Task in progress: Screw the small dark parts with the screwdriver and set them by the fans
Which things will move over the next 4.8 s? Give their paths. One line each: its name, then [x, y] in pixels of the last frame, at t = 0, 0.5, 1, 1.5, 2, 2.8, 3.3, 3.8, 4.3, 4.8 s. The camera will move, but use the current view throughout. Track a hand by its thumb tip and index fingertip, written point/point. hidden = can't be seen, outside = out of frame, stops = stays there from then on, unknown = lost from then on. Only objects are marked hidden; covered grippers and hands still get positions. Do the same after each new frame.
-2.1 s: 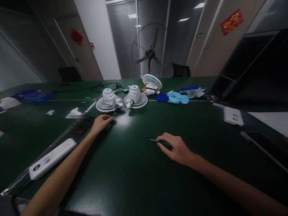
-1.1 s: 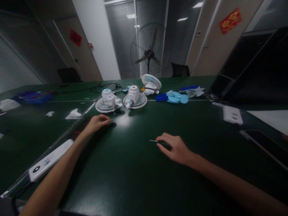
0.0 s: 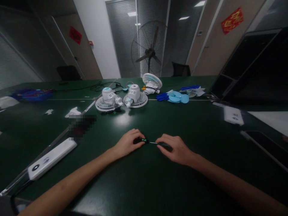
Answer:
black-handled screwdriver: [162, 145] [161, 147] [161, 146] [160, 148] [160, 146] [161, 147] [161, 147] [160, 147] [160, 148] [168, 135]
small black and green part: [144, 141] [144, 144] [145, 145] [146, 146] [146, 146] [108, 119] [108, 119] [112, 122] [143, 142] [156, 150]
left hand: [144, 143]/[145, 141] [146, 148]/[147, 144] [148, 149]/[148, 147] [148, 150]/[149, 147] [148, 151]/[150, 148] [108, 121]/[108, 118] [107, 118]/[105, 117] [115, 122]/[114, 120] [143, 145]/[145, 142] [156, 157]/[160, 154]
right hand: [159, 147]/[156, 144] [160, 149]/[156, 147] [159, 150]/[154, 146] [158, 150]/[154, 148] [159, 149]/[154, 146] [159, 149]/[154, 146] [159, 150]/[154, 146] [158, 149]/[154, 146] [158, 149]/[154, 146] [165, 135]/[162, 133]

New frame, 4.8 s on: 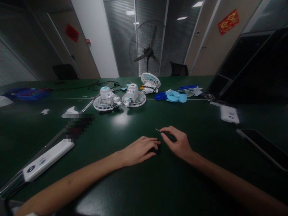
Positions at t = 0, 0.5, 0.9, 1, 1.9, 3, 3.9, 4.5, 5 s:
black-handled screwdriver: [166, 134] [165, 136] [165, 136] [164, 136] [164, 137] [160, 145] [158, 147] stops
small black and green part: [154, 149] [112, 121] [108, 120] [108, 120] [108, 120] [144, 145] stops
left hand: [154, 156]/[158, 153] [114, 123]/[115, 119] [105, 118]/[106, 114] [106, 118]/[107, 116] [108, 120]/[107, 119] [146, 148]/[148, 145] stops
right hand: [164, 135]/[161, 132] [162, 137]/[159, 134] [162, 138]/[159, 134] [162, 138]/[158, 135] [161, 139]/[158, 136] [159, 147]/[155, 145] [156, 149]/[152, 147] stops

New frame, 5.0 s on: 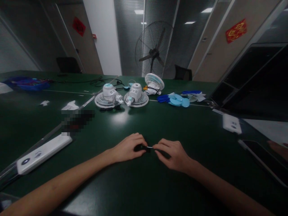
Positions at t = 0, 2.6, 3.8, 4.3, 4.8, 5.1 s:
black-handled screwdriver: [159, 151] hidden hidden hidden [182, 154] [168, 160]
small black and green part: [145, 148] [111, 117] [111, 116] [113, 117] [145, 150] [147, 153]
left hand: [145, 153]/[148, 149] [109, 114]/[110, 113] [113, 118]/[114, 116] [114, 119]/[115, 112] [145, 154]/[152, 141] [149, 158]/[155, 144]

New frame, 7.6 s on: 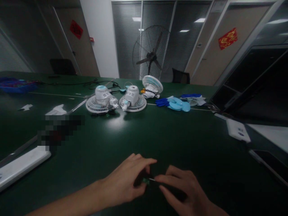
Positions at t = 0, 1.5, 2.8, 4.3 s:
black-handled screwdriver: [168, 187] [172, 176] [167, 173] [164, 173]
small black and green part: [145, 181] [102, 121] [128, 140] [148, 169]
left hand: [142, 186]/[158, 163] [103, 122]/[103, 120] [127, 143]/[127, 143] [145, 176]/[153, 165]
right hand: [165, 185]/[154, 181] [167, 176]/[159, 168] [163, 175]/[156, 167] [161, 176]/[154, 169]

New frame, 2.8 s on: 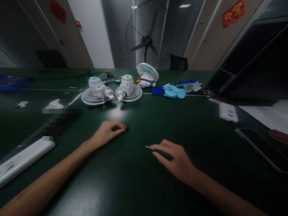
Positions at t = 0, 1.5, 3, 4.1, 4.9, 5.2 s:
small black and green part: [124, 128] [143, 150] [102, 116] stops
left hand: [124, 130]/[124, 130] [140, 156]/[147, 146] [98, 115]/[95, 110] [100, 113]/[100, 111] [104, 117]/[104, 114] [105, 118]/[105, 114]

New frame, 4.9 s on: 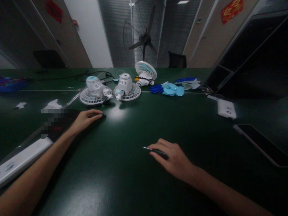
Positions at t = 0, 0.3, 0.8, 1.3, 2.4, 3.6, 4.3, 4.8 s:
black-handled screwdriver: [156, 152] [156, 152] [156, 152] [156, 151] [151, 137] [147, 141] [151, 136] [153, 137]
small black and green part: [102, 116] [102, 116] [103, 117] [104, 115] [137, 136] [136, 139] [111, 121] [107, 118]
left hand: [103, 116]/[103, 113] [103, 117]/[103, 114] [103, 117]/[103, 116] [106, 116]/[105, 115] [137, 139]/[140, 137] [139, 142]/[140, 138] [111, 122]/[116, 121] [101, 123]/[101, 120]
right hand: [153, 154]/[148, 150] [153, 154]/[148, 150] [153, 154]/[148, 150] [153, 154]/[148, 149] [149, 139]/[145, 135] [146, 143]/[140, 138] [150, 138]/[145, 132] [151, 138]/[147, 132]

